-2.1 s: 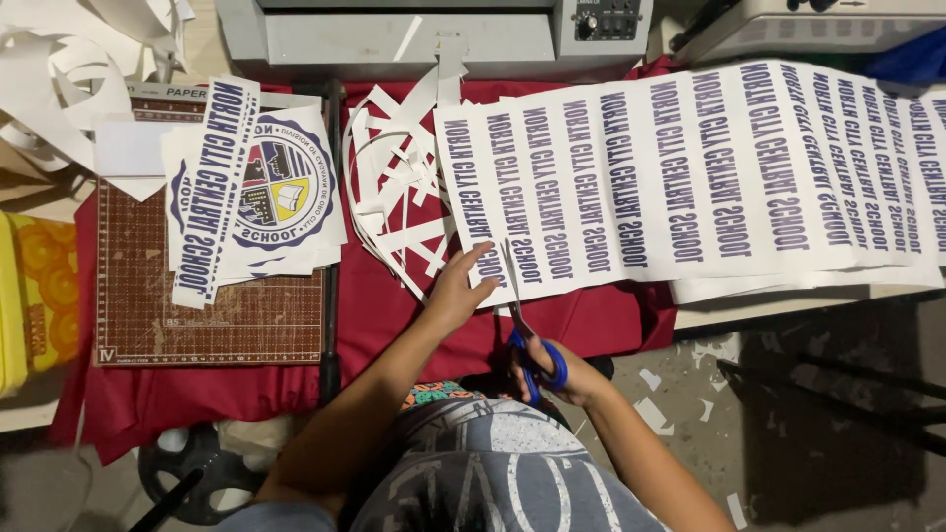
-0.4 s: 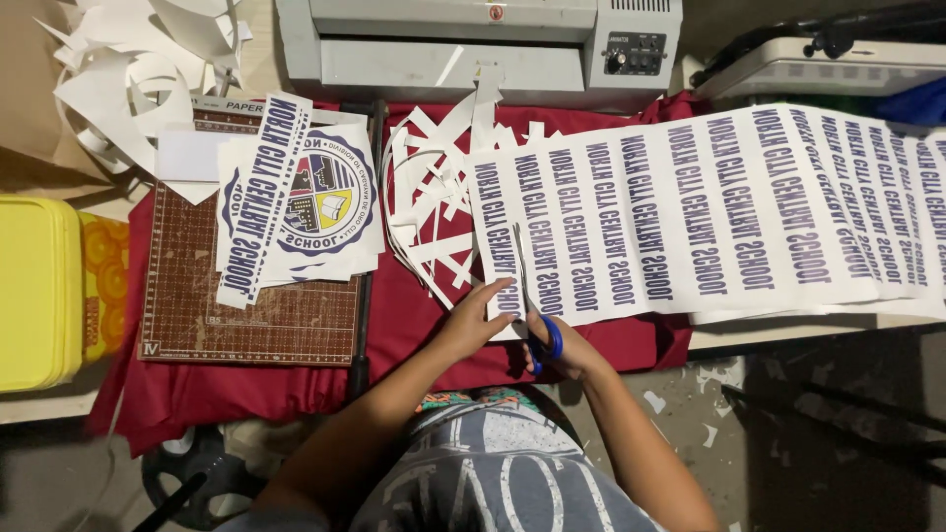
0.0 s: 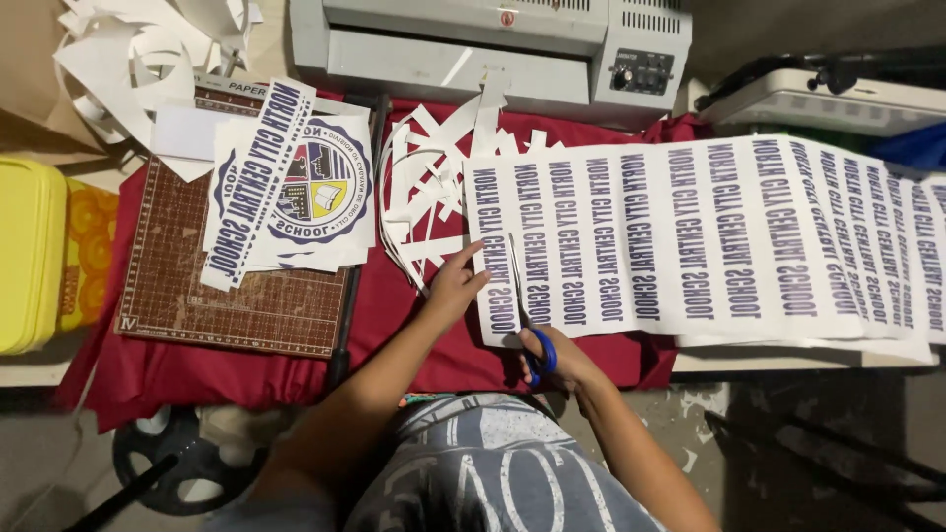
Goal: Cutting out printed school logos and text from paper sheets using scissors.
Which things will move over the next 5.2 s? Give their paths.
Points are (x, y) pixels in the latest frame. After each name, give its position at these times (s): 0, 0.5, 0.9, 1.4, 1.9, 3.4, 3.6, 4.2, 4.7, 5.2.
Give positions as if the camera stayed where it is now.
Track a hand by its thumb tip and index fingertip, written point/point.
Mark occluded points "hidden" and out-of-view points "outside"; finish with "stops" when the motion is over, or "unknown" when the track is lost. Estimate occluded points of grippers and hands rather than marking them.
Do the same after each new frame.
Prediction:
blue-handled scissors: (529, 334) (525, 310) (526, 303) (523, 286) (522, 270) (530, 249) (546, 233) (610, 207) (531, 292) (521, 283)
paper strip printed with school name: (494, 251) (493, 250) (492, 247) (495, 246) (493, 248) (502, 238) (506, 240) (460, 226) (429, 193) (430, 200)
left hand: (491, 274)/(486, 243) (490, 276)/(488, 241) (485, 255)/(483, 220) (485, 262)/(484, 225) (502, 268)/(490, 226) (500, 251)/(497, 213) (489, 258)/(503, 227) (469, 239)/(489, 229) (484, 190)/(477, 170) (485, 197)/(485, 178)
right hand: (522, 327)/(521, 347) (514, 306)/(511, 327) (519, 300)/(506, 320) (510, 283)/(498, 296) (510, 266)/(502, 284) (521, 247)/(511, 265) (540, 233)/(526, 244) (566, 212)/(570, 199) (532, 326)/(514, 302) (515, 314)/(506, 306)

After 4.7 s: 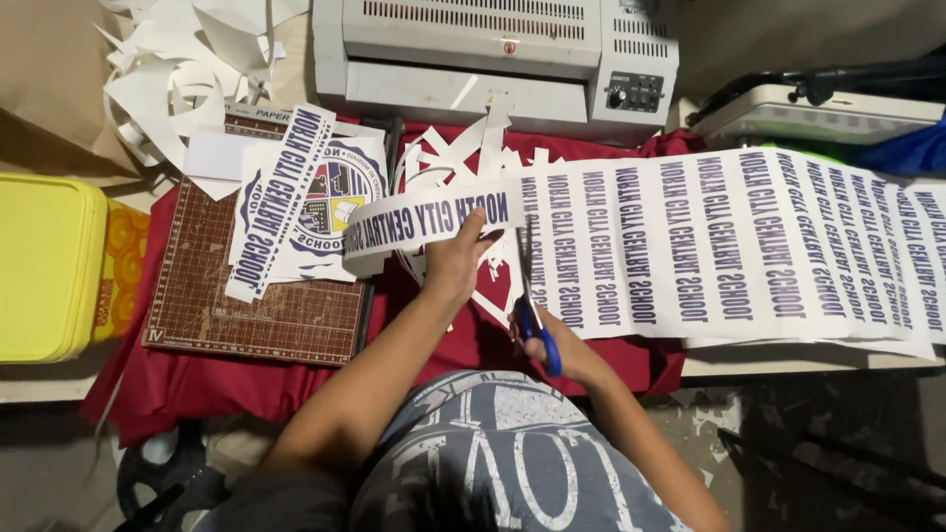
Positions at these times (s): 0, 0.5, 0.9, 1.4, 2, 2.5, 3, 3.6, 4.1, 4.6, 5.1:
blue-handled scissors: (529, 310) (519, 302) (513, 303) (526, 308) (557, 361) (546, 356) (547, 359) (528, 343) (524, 329) (524, 325) (524, 313)
paper strip printed with school name: (429, 220) (430, 227) (424, 237) (472, 170) (464, 225) (467, 230) (471, 231) (477, 237) (483, 243) (484, 253) (489, 267)
left hand: (481, 216)/(473, 198) (481, 222)/(481, 205) (478, 232)/(477, 216) (506, 200)/(503, 187) (495, 283)/(499, 285) (496, 287)/(499, 287) (496, 288)/(500, 288) (497, 295)/(501, 297) (499, 302)/(502, 308) (502, 315)/(504, 321) (505, 331)/(508, 333)
right hand: (532, 342)/(513, 321) (515, 331)/(505, 325) (509, 323)/(502, 329) (526, 318)/(514, 328) (564, 367)/(550, 388) (548, 356)/(545, 384) (538, 362)/(547, 383) (525, 343)/(528, 363) (519, 330)/(523, 353) (513, 323)/(515, 345) (514, 311)/(510, 335)

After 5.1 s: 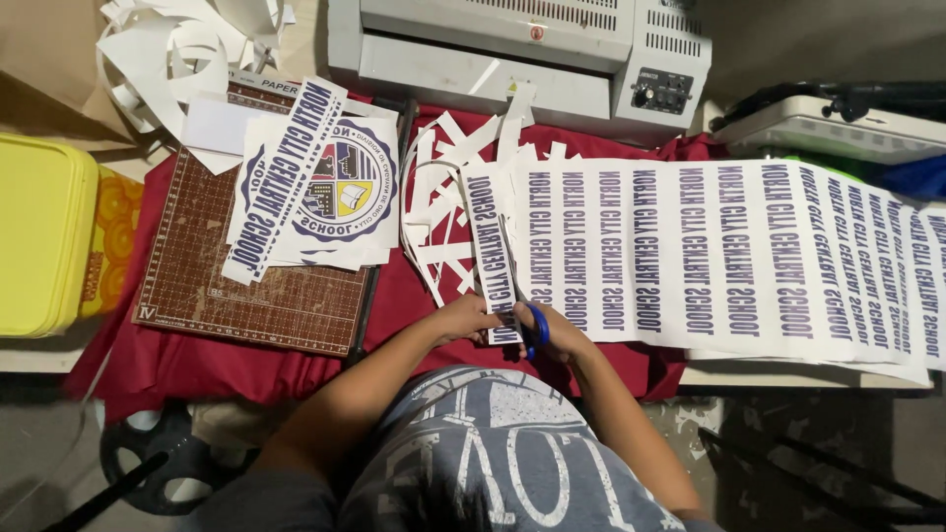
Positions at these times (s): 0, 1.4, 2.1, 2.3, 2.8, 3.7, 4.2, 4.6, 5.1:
blue-handled scissors: (525, 306) (528, 290) (531, 274) (533, 270) (593, 217) (596, 229) (565, 235) (528, 306) (529, 299)
paper strip printed with school name: (492, 256) (506, 273) (510, 280) (511, 281) (510, 270) (544, 263) (515, 264) (463, 192) (437, 211)
left hand: (503, 322)/(505, 324) (513, 335)/(513, 341) (516, 346)/(513, 351) (515, 348)/(513, 352) (466, 335)/(467, 327) (489, 254)/(519, 235) (491, 222)/(503, 213) (468, 202)/(480, 200) (480, 208)/(490, 206)
right hand: (515, 303)/(508, 326) (514, 282)/(505, 301) (517, 266)/(508, 285) (518, 265)/(515, 281) (566, 225)/(570, 222) (562, 216)/(551, 223) (531, 243)/(524, 245) (539, 328)/(511, 324) (537, 319)/(513, 314)

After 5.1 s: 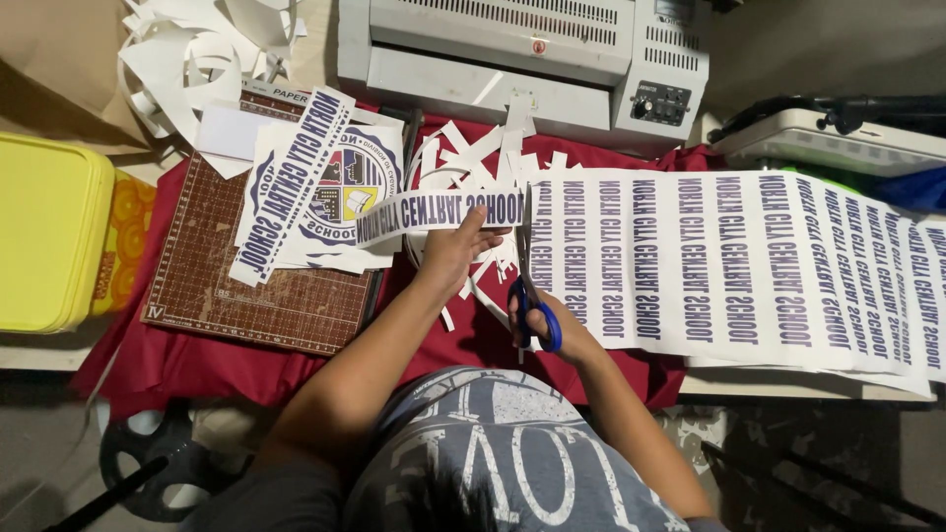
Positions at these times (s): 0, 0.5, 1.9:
blue-handled scissors: (529, 297) (528, 296) (449, 109)
paper strip printed with school name: (439, 211) (436, 213) (366, 206)
left hand: (481, 208)/(490, 207) (481, 210)/(489, 210) (331, 273)/(336, 270)
right hand: (537, 316)/(513, 313) (531, 312)/(511, 315) (412, 131)/(425, 121)

